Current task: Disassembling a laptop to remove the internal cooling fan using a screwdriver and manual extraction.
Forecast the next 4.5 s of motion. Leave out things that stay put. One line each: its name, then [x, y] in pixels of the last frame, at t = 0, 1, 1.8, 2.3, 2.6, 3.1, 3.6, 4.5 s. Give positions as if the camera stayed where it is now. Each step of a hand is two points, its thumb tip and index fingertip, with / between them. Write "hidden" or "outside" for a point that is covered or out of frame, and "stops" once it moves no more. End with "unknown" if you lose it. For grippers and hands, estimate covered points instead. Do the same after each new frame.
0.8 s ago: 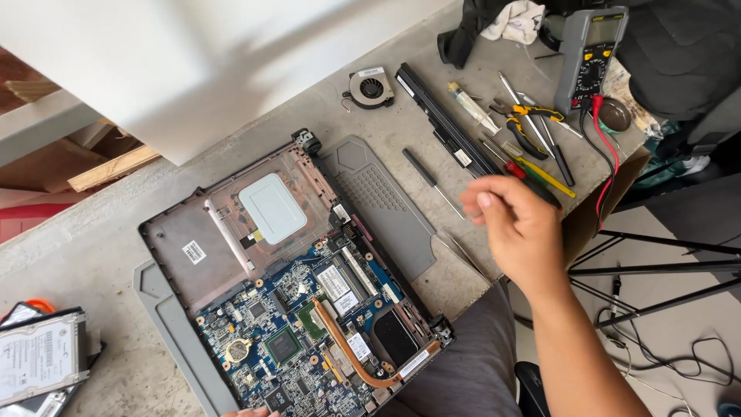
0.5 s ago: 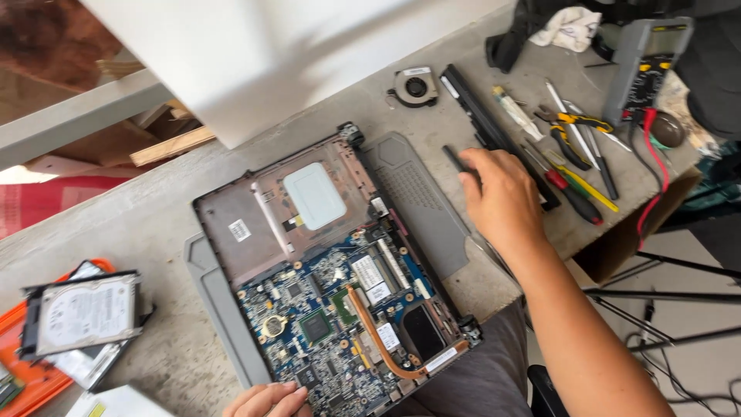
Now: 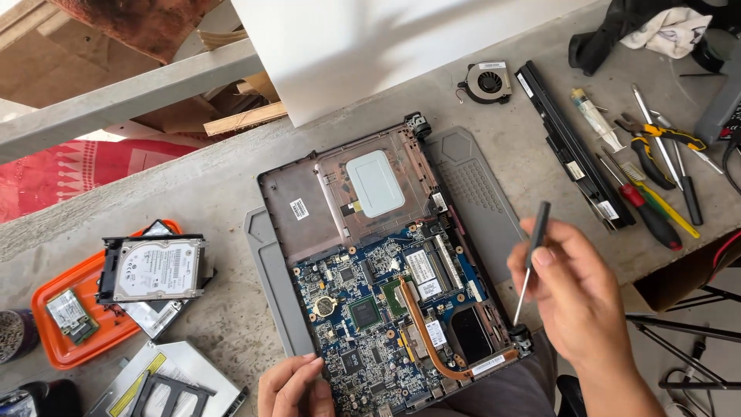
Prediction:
small black-handled precision screwdriver: [534, 249] [517, 264] [511, 260] [505, 258] [505, 259] [498, 258] [498, 259] [445, 171]
left hand: [318, 379]/[318, 361] [316, 368]/[316, 350] [325, 375]/[323, 359] [320, 375]/[322, 358] [319, 372]/[320, 355] [320, 371]/[324, 356] [322, 371]/[329, 355] [360, 376]/[354, 358]
right hand: [538, 257]/[524, 227] [517, 274]/[509, 253] [514, 270]/[507, 248] [508, 272]/[501, 249] [509, 273]/[501, 249] [504, 274]/[498, 248] [505, 274]/[500, 248] [432, 189]/[420, 174]

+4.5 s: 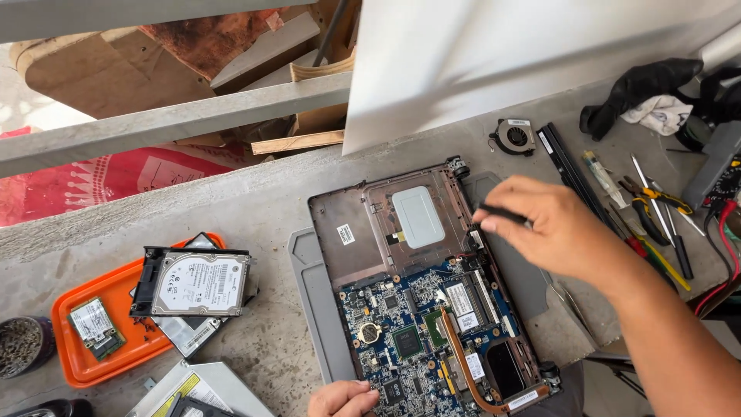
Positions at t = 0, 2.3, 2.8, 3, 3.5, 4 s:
small black-handled precision screwdriver: [500, 214] [494, 246] [514, 240] [512, 242] [520, 235] [523, 237]
right hand: [484, 229]/[471, 214] [462, 260]/[480, 258] [498, 249]/[484, 240] [504, 251]/[489, 233] [512, 246]/[497, 226] [520, 247]/[503, 228]

